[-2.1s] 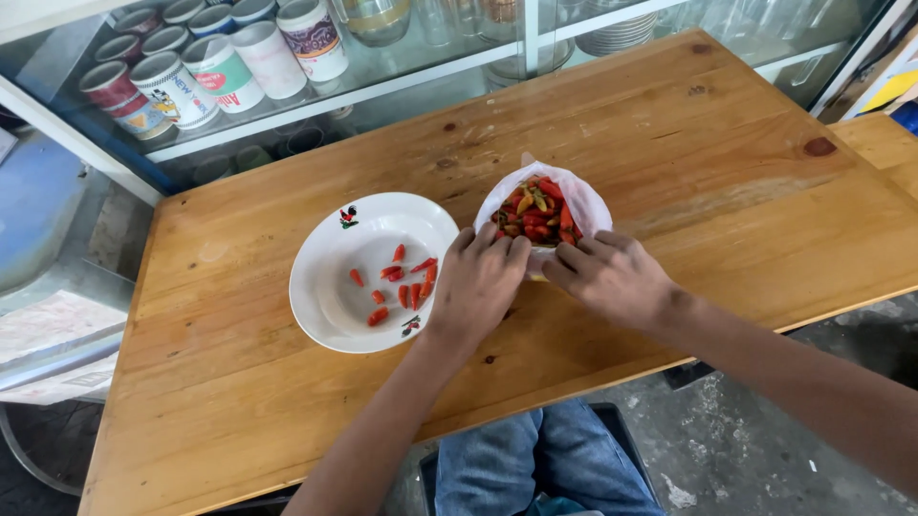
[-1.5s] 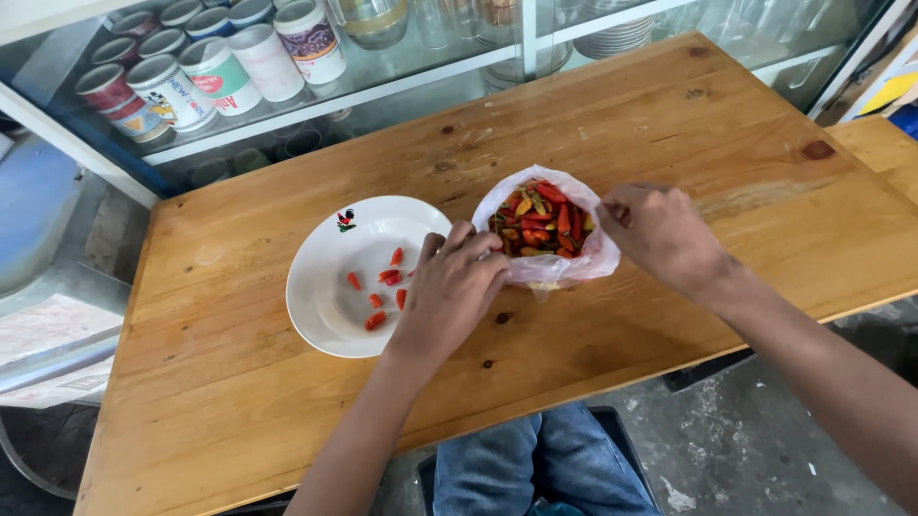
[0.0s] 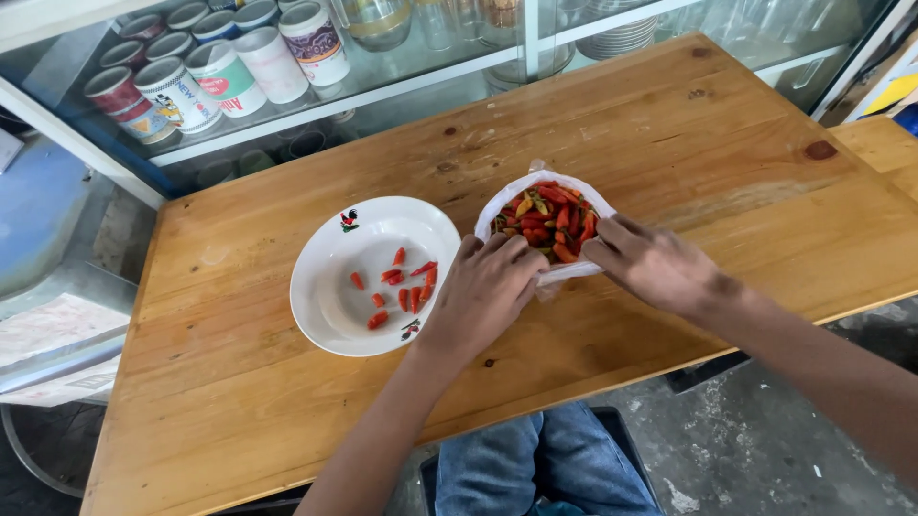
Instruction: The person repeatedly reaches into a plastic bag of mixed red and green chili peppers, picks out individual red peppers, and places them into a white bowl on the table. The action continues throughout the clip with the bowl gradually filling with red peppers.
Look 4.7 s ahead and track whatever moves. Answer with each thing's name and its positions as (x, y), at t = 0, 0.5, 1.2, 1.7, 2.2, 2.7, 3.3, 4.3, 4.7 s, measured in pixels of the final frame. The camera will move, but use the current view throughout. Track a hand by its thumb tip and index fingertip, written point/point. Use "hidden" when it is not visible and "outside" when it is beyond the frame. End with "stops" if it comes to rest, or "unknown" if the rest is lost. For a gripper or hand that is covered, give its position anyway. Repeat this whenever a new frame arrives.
left hand: (532, 278)/(533, 275) (498, 281)/(497, 282) (477, 206)/(474, 199) (535, 262)/(532, 253) (523, 214)/(526, 216) (505, 224)/(514, 217) (505, 217)/(514, 206) (513, 217)/(517, 186) (508, 214)/(507, 198)
right hand: (604, 251)/(597, 255) (594, 289)/(592, 265) (560, 175)/(562, 182) (568, 189)/(567, 171) (565, 136)/(558, 134) (551, 212)/(538, 206) (535, 227)/(532, 220) (545, 194)/(535, 177) (523, 220)/(523, 205)

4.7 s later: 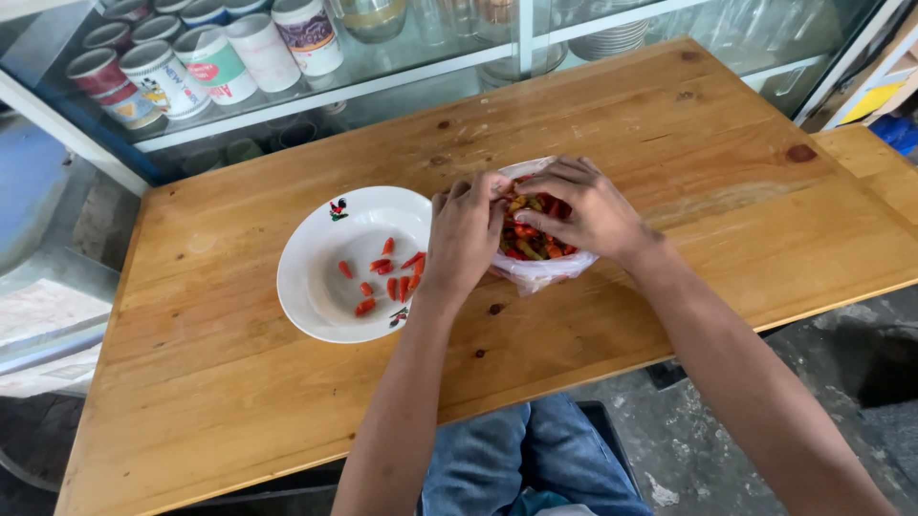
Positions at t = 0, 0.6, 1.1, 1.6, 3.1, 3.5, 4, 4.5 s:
left hand: (503, 207)/(504, 192) (496, 211)/(509, 201) (499, 227)/(504, 218) (494, 207)/(505, 192) (553, 229)/(548, 207) (567, 246)/(551, 224) (524, 214)/(516, 192) (526, 216)/(514, 193)
right hand: (519, 214)/(519, 199) (534, 196)/(529, 191) (537, 212)/(523, 203) (524, 215)/(519, 204) (562, 168)/(558, 152) (587, 172)/(583, 157) (547, 203)/(536, 185) (570, 178)/(555, 182)

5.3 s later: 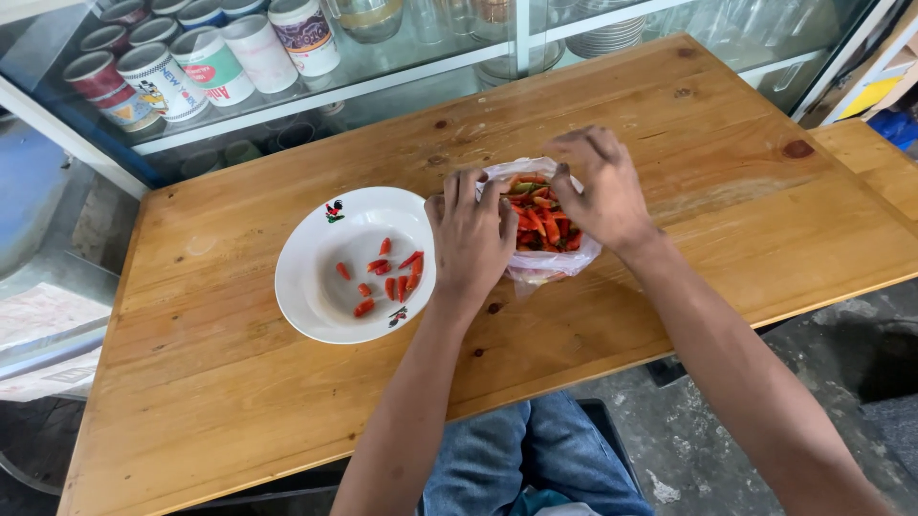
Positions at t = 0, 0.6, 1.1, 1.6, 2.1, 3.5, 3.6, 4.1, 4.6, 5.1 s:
left hand: (502, 207)/(502, 196) (569, 252)/(561, 225) (570, 238)/(567, 229) (572, 247)/(559, 236) (568, 248)/(562, 238) (539, 225)/(542, 219) (550, 234)/(551, 225) (566, 252)/(565, 249) (548, 226)/(554, 226) (544, 213)/(554, 188)
right hand: (558, 175)/(549, 154) (575, 159)/(569, 149) (574, 156)/(566, 148) (581, 171)/(568, 143) (582, 164)/(565, 145) (559, 202)/(562, 211) (566, 193)/(585, 212) (569, 198)/(599, 222) (579, 190)/(608, 220) (625, 153)/(611, 198)

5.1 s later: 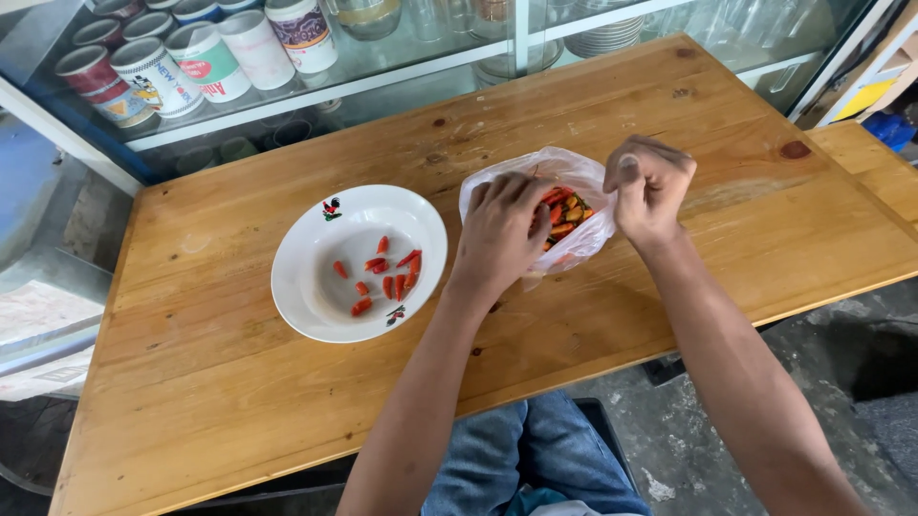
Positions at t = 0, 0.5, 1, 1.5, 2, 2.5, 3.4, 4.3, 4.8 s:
orange-red chili pepper: hidden hidden hidden hidden (519, 207) (505, 205) (503, 213) stops
left hand: (543, 211)/(553, 186) (577, 240)/(595, 223) (556, 211)/(566, 212) (517, 203)/(520, 194) (523, 223)/(520, 203) (538, 206)/(528, 189) (529, 205)/(518, 192) (512, 201)/(511, 192) (522, 203)/(514, 181)
right hand: (625, 151)/(610, 197) (636, 122)/(614, 172) (625, 130)/(601, 177) (537, 185)/(529, 191) (551, 222)/(547, 217) (553, 187)/(530, 189) (530, 191)/(531, 192) (538, 192)/(531, 183) (533, 189)/(521, 180)

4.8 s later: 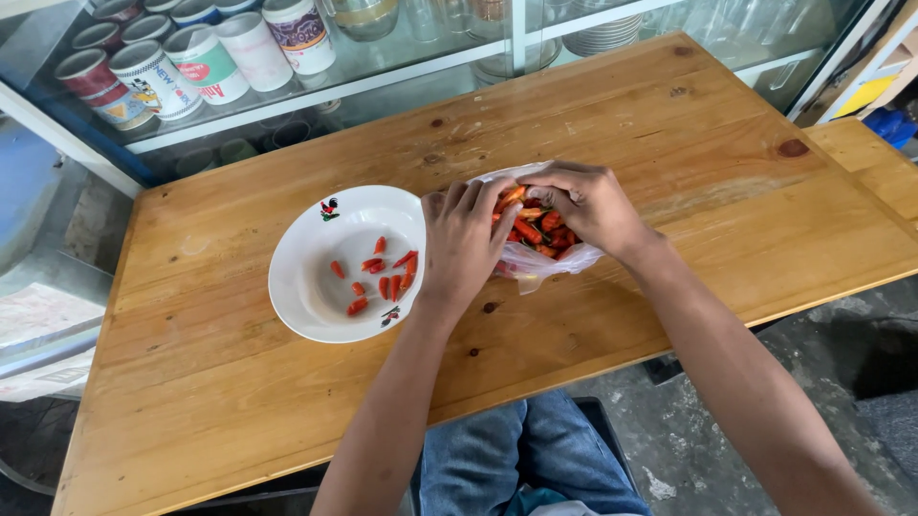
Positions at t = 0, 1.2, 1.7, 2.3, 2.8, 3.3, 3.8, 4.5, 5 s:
orange chili pepper: (512, 196) (521, 199) (526, 193) (527, 189) (526, 188) (507, 190) (519, 198) (522, 207) (484, 216)
left hand: (518, 204)/(510, 183) (528, 200)/(529, 191) (532, 196)/(536, 181) (529, 201)/(532, 187) (522, 189)/(529, 173) (503, 197)/(506, 163) (515, 199)/(514, 191) (501, 212)/(504, 210) (493, 195)/(489, 192)
right hand: (529, 190)/(517, 182) (535, 200)/(536, 208) (541, 180)/(536, 196) (532, 186)/(538, 219) (546, 175)/(538, 202) (538, 194)/(530, 187) (515, 207)/(505, 191) (514, 219)/(503, 206) (518, 203)/(512, 193)

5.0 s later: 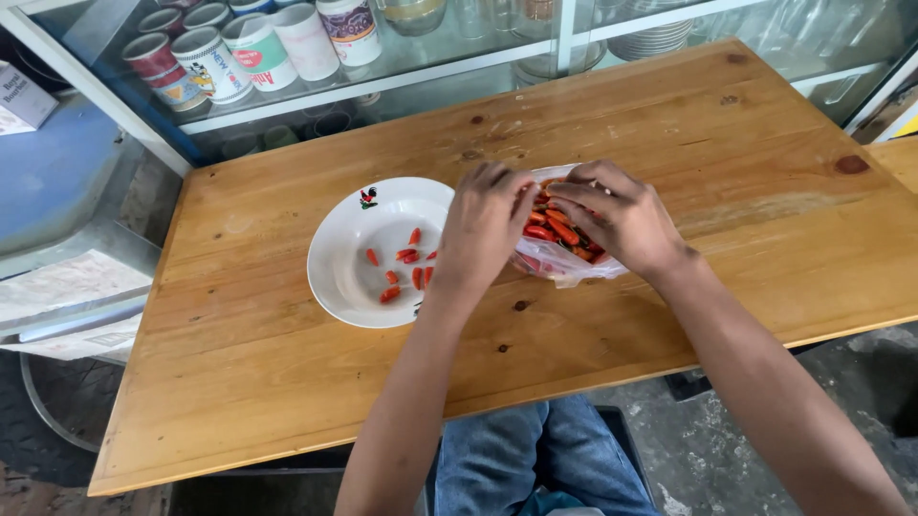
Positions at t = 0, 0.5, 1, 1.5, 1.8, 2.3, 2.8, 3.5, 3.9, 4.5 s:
plastic bag of chili peppers: (562, 226) (562, 226) (562, 226) (584, 218) (574, 215) stops
orange chili pepper: (524, 214) (486, 221) (466, 230) (446, 239) stops
left hand: (536, 194)/(533, 190) (424, 222)/(428, 217) (474, 171)/(469, 196) (560, 220)/(567, 212) (552, 216)/(557, 205) (537, 220)/(542, 184) (511, 212)/(508, 175) (532, 222)/(526, 218) (532, 221)/(530, 212) (515, 216)/(530, 203)
right hand: (562, 204)/(556, 193) (475, 230)/(474, 224) (553, 168)/(550, 168) (610, 158)/(603, 150) (588, 186)/(569, 184) (592, 189)/(572, 198) (539, 240)/(535, 212) (555, 213)/(552, 196) (548, 224)/(548, 206) (563, 227)/(560, 215)

